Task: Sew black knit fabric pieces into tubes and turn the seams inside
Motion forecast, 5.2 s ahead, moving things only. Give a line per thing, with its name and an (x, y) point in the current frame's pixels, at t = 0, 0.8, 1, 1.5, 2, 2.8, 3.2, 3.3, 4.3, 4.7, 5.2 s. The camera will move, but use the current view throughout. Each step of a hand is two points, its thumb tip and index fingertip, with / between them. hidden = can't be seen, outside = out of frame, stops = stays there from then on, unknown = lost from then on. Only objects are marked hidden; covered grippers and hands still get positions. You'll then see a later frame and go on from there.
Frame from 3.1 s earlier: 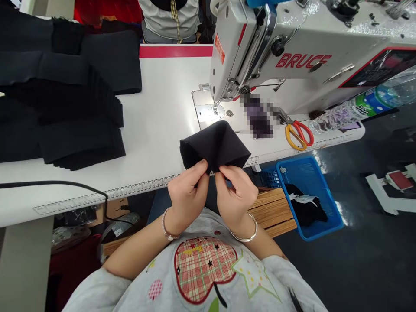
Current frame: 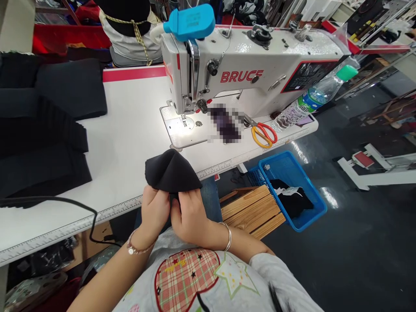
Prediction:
black knit fabric tube: (172, 172) (180, 174) (180, 173) (170, 168) (170, 173) (175, 196) (185, 209) (188, 225) (175, 237) (171, 218) (174, 211)
right hand: (174, 204)/(173, 176) (168, 206)/(164, 185) (165, 209)/(162, 201) (164, 210)/(156, 196) (185, 193)/(193, 175) (190, 195)/(185, 185) (189, 193)/(187, 181) (192, 198)/(188, 197) (189, 204)/(189, 214) (181, 211)/(172, 207) (172, 230)/(169, 210)

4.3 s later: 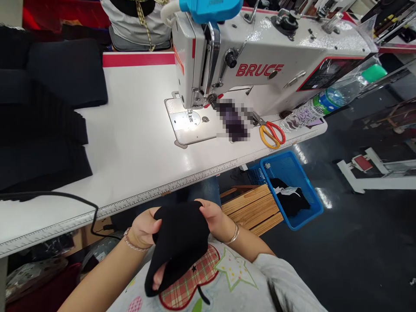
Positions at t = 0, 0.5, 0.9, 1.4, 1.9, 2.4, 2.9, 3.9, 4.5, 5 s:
black knit fabric tube: (180, 238) (176, 220) (179, 213) (182, 198) (174, 196) (172, 191) (177, 184) (176, 192) (180, 191) (180, 189)
right hand: (195, 206)/(194, 214) (186, 212)/(176, 206) (177, 232)/(173, 209) (196, 220)/(195, 202) (191, 206)/(187, 207) (188, 196)/(188, 204) (187, 185)/(186, 181) (184, 192)/(187, 183) (185, 194)/(191, 183) (188, 195)/(193, 184)

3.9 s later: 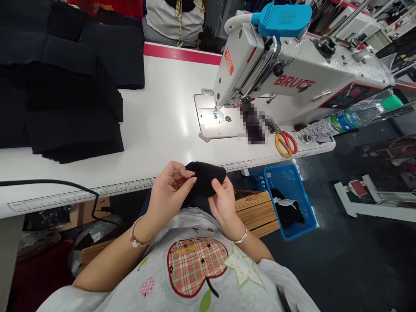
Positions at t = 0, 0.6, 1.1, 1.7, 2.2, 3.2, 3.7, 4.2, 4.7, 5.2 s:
black knit fabric tube: (205, 178) (208, 177) (208, 176) (204, 174) (205, 180) (203, 184) (206, 182) (202, 181) (201, 186) (208, 190)
left hand: (197, 179)/(189, 177) (195, 180)/(198, 181) (208, 190)/(201, 187) (204, 188)/(200, 184) (201, 184)/(195, 186) (199, 184)/(192, 179) (205, 187)/(191, 176) (205, 192)/(189, 187) (200, 187)/(185, 192) (202, 185)/(186, 186)
right hand: (213, 179)/(212, 173) (214, 181)/(216, 174) (217, 181)/(218, 174) (213, 183)/(215, 174) (216, 185)/(212, 181) (210, 186)/(208, 180) (209, 188)/(213, 181) (210, 189)/(212, 182) (211, 191)/(208, 183) (211, 192)/(224, 196)

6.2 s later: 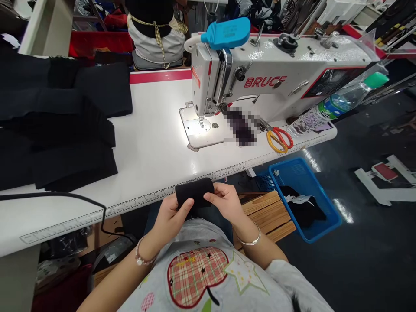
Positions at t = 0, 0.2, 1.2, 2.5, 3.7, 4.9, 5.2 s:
black knit fabric tube: (195, 193) (194, 195) (188, 199) (164, 177) (184, 185) (183, 205) (178, 197)
left hand: (197, 200)/(193, 209) (196, 203)/(197, 202) (183, 189)/(195, 185) (147, 159)/(163, 155) (195, 205)/(206, 185) (182, 224)/(209, 210) (178, 216)/(202, 201)
right hand: (201, 196)/(205, 198) (198, 199)/(211, 203) (199, 193)/(208, 202) (171, 160)/(192, 173) (196, 154)/(194, 179) (164, 193)/(175, 196) (186, 179)/(192, 189)

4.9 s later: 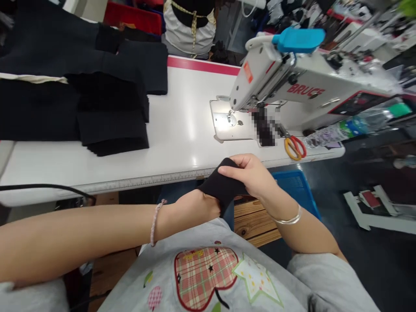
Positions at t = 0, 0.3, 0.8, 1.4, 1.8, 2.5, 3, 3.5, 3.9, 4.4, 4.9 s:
black knit fabric tube: (222, 185) (214, 177) (224, 177) (223, 176) (221, 174) (224, 175) (224, 175) (223, 177) (224, 177) (220, 176) (219, 176)
left hand: (213, 202)/(238, 195) (208, 195)/(232, 186) (224, 185)/(225, 174) (226, 171)/(225, 171) (221, 175)/(218, 173) (223, 175)/(218, 173) (220, 177)/(217, 174) (223, 180)/(222, 178) (225, 184)/(216, 193) (222, 181)/(213, 189) (220, 179)/(220, 182)
right hand: (219, 168)/(221, 174) (232, 161)/(229, 173) (249, 178)/(232, 175) (229, 173)/(235, 183) (227, 173)/(224, 177) (226, 174)/(227, 172) (226, 178)/(228, 174) (228, 179)/(227, 176) (227, 179)/(229, 180) (234, 172)/(229, 176) (233, 167)/(233, 181)

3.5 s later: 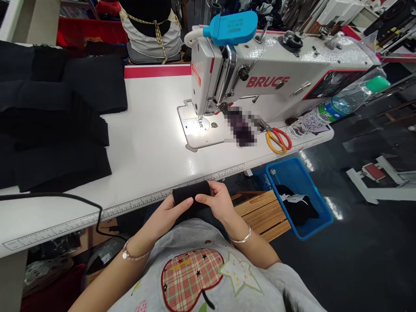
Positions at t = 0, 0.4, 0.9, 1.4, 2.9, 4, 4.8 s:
black knit fabric tube: (192, 194) (192, 195) (188, 194) (186, 196) (177, 185) (174, 193) (159, 167)
left hand: (192, 198)/(196, 193) (195, 203)/(185, 215) (190, 200)/(183, 211) (187, 198)/(191, 199) (162, 174)/(178, 172) (156, 172)/(172, 168) (150, 166)/(164, 170)
right hand: (192, 200)/(197, 193) (192, 199)/(200, 196) (200, 188)/(200, 191) (197, 184)/(204, 197) (185, 188)/(185, 187) (182, 186)/(185, 196) (173, 185)/(162, 167)

